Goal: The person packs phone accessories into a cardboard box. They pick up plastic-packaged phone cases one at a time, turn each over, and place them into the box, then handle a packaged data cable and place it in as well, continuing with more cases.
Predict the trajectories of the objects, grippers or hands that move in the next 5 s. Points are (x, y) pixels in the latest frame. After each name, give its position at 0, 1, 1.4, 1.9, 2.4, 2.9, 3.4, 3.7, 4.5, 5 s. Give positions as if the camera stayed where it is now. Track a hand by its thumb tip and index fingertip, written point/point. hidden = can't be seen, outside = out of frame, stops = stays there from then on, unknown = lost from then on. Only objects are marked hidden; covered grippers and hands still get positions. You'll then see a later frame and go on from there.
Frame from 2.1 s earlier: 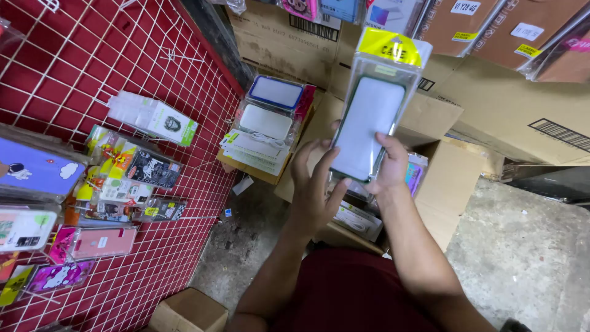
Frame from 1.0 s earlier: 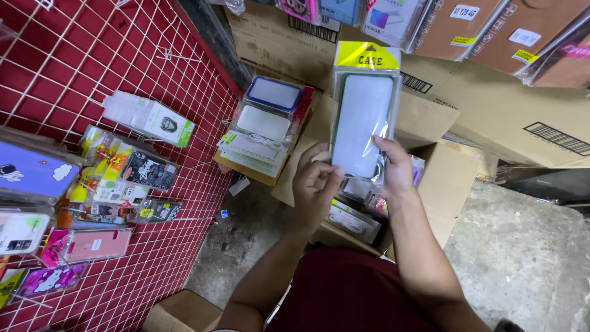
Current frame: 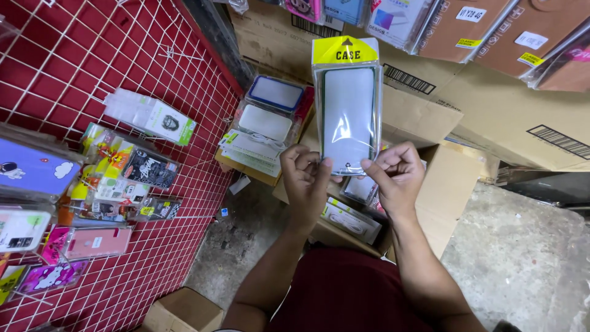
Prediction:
dark green phone case in yellow-topped bag: (348, 109) (348, 116) (340, 116) (352, 109) (349, 111) (363, 110) (379, 130) (389, 171) (407, 176) (407, 176)
left hand: (327, 161)/(308, 147) (341, 166)/(337, 158) (335, 164)/(332, 152) (326, 167)/(322, 162) (320, 169)/(319, 174) (327, 168)/(332, 154) (361, 162)/(361, 154) (373, 190)/(369, 181) (402, 189)/(394, 167) (294, 160)/(291, 153)
right hand: (367, 161)/(385, 160) (367, 168)/(359, 168) (373, 162)/(356, 168) (360, 168)/(357, 154) (362, 171)/(356, 153) (369, 163)/(365, 150) (406, 156)/(406, 151) (430, 178)/(431, 171) (436, 183)/(439, 176) (341, 145)/(342, 138)

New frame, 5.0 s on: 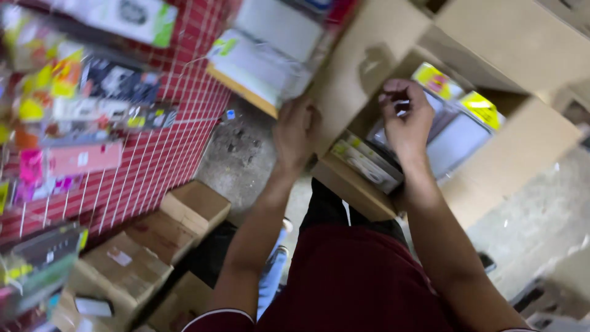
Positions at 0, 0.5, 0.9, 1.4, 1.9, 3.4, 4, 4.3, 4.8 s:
blue-rimmed phone case: outside outside outside outside (358, 64) (394, 133) (371, 123) (396, 183) (347, 180)
clear bag with pink header (blue case's packaging): outside outside outside outside (370, 54) (409, 120) (387, 110) (451, 91) (446, 108)
left hand: (314, 110)/(313, 99) outside outside outside (303, 93)/(289, 68) (389, 207)/(355, 131) (374, 199)/(326, 132) (363, 225)/(357, 162) (317, 218)/(322, 163)
right hand: (384, 97)/(390, 87) outside (329, 4)/outside (332, 9)/(338, 2) (360, 90)/(356, 69) (425, 147)/(408, 116) (382, 160)/(368, 142) (437, 150)/(432, 127) (474, 145)/(454, 114)

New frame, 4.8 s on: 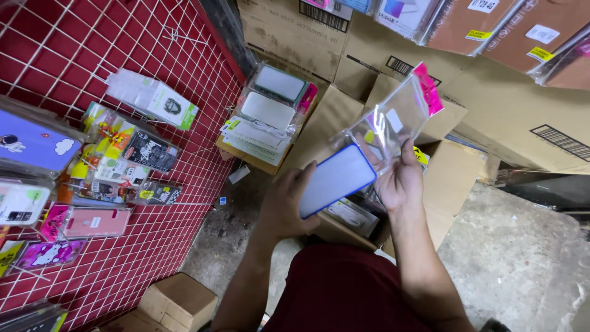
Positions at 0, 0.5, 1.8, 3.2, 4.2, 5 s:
blue-rimmed phone case: (334, 180) (314, 170) (331, 173) (337, 162) (375, 148) (372, 130)
clear bag with pink header (blue case's packaging): (389, 124) (387, 139) (390, 130) (405, 113) (406, 111) (377, 117)
left hand: (316, 215)/(312, 162) (303, 206)/(292, 154) (323, 208)/(306, 160) (325, 198)/(309, 148) (349, 204)/(335, 147) (363, 191)/(371, 153)
right hand: (412, 139)/(394, 125) (377, 145)/(375, 152) (362, 143)/(378, 123) (358, 158)/(352, 143) (397, 149)/(389, 94) (391, 159)/(357, 130)

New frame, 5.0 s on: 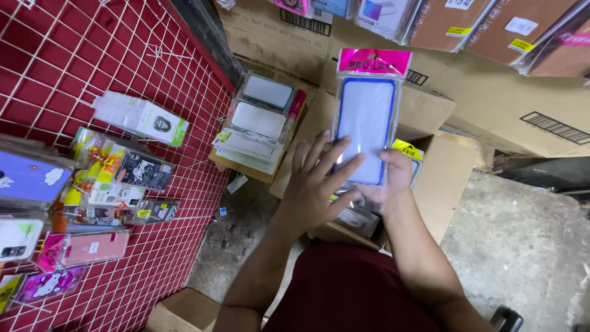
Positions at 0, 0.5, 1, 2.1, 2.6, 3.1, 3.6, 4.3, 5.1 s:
blue-rimmed phone case: (364, 131) (364, 130) (351, 128) (344, 136) (349, 138) (352, 135) (347, 138) (344, 136) (363, 133)
clear bag with pink header (blue case's packaging): (368, 118) (367, 116) (352, 119) (345, 124) (351, 126) (355, 122) (349, 125) (345, 123) (365, 120)
left hand: (358, 194)/(363, 156) (351, 191)/(355, 180) (336, 173)/(336, 170) (333, 168)/(326, 151) (331, 173)/(329, 155) (336, 171)/(329, 153) (330, 173)/(325, 153) (330, 171)/(326, 154) (325, 171)/(325, 175)
right hand: (385, 159)/(349, 132) (389, 147)/(355, 127) (367, 196)/(375, 164) (357, 171)/(365, 173) (374, 177)/(364, 182) (347, 177)/(349, 170) (364, 182)/(354, 171) (380, 175)/(352, 170) (370, 173)/(367, 151)

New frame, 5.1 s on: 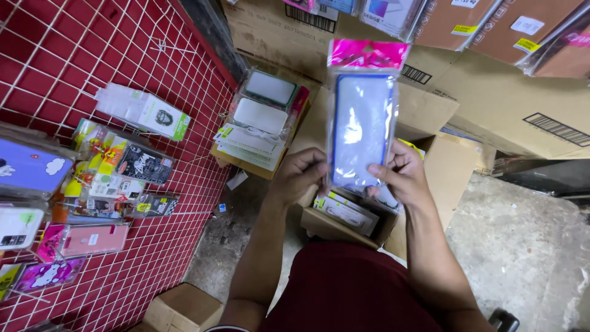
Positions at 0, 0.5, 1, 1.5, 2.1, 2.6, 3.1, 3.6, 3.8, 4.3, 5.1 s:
blue-rimmed phone case: (362, 130) (387, 139) (370, 170) (370, 176) (377, 166) (377, 166) (377, 166) (377, 166) (377, 166) (377, 166) hidden
clear bag with pink header (blue case's packaging): (364, 117) (391, 129) (372, 164) (373, 170) (380, 159) (380, 159) (380, 159) (380, 159) (380, 159) (380, 159) hidden
teal-rimmed phone case: (270, 88) (270, 88) (270, 88) (270, 88) (270, 88) (270, 88) (260, 98) (259, 96) (258, 94) (259, 81) (324, 143)
clear bag with pink header (teal case's packaging): (278, 91) (278, 91) (278, 91) (278, 91) (278, 91) (278, 91) (266, 100) (264, 98) (264, 96) (267, 85) (334, 137)
left hand: (325, 167)/(325, 171) (367, 165)/(366, 153) (356, 182)/(355, 175) (358, 183)/(353, 166) (271, 171)/(269, 162) unknown
right hand: (371, 168)/(367, 146) (391, 168)/(394, 157) (391, 187)/(393, 178) (393, 181)/(396, 173) (308, 153)/(310, 145) (276, 106)/(278, 94) (273, 113)/(273, 88) (269, 113)/(270, 84) (267, 107)/(272, 75) (281, 85)/(286, 69) (325, 148)/(342, 129)

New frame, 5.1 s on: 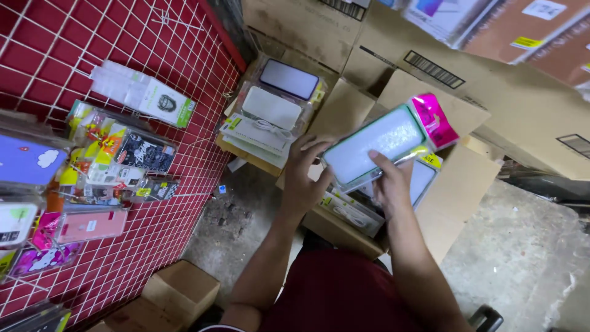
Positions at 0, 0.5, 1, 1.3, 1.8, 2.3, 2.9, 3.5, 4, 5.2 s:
teal-rimmed phone case: (373, 148) (389, 145) (385, 148) (381, 185) (354, 209) (358, 213) (357, 193) (379, 191) (421, 185) (417, 165)
clear bag with pink header (teal case's packaging): (387, 142) (408, 140) (418, 118) (457, 117) (439, 103) (432, 115) (459, 124) (463, 143) (457, 147) (423, 149)
left hand: (328, 167)/(326, 141) (337, 178)/(329, 158) (387, 187)/(367, 153) (362, 217)/(369, 179) (332, 238)/(341, 203) (332, 238)/(348, 205) (343, 226)/(348, 189) (361, 226)/(339, 175) (375, 240)/(377, 198) (396, 220)/(392, 213)
right hand: (374, 153)/(393, 132) (388, 154)/(395, 137) (410, 153)/(398, 148) (472, 149)/(454, 118) (415, 156)/(406, 155) (411, 164)/(401, 160) (409, 174)/(399, 171) (422, 200)/(436, 127) (451, 195)/(422, 132) (440, 191)/(384, 147)

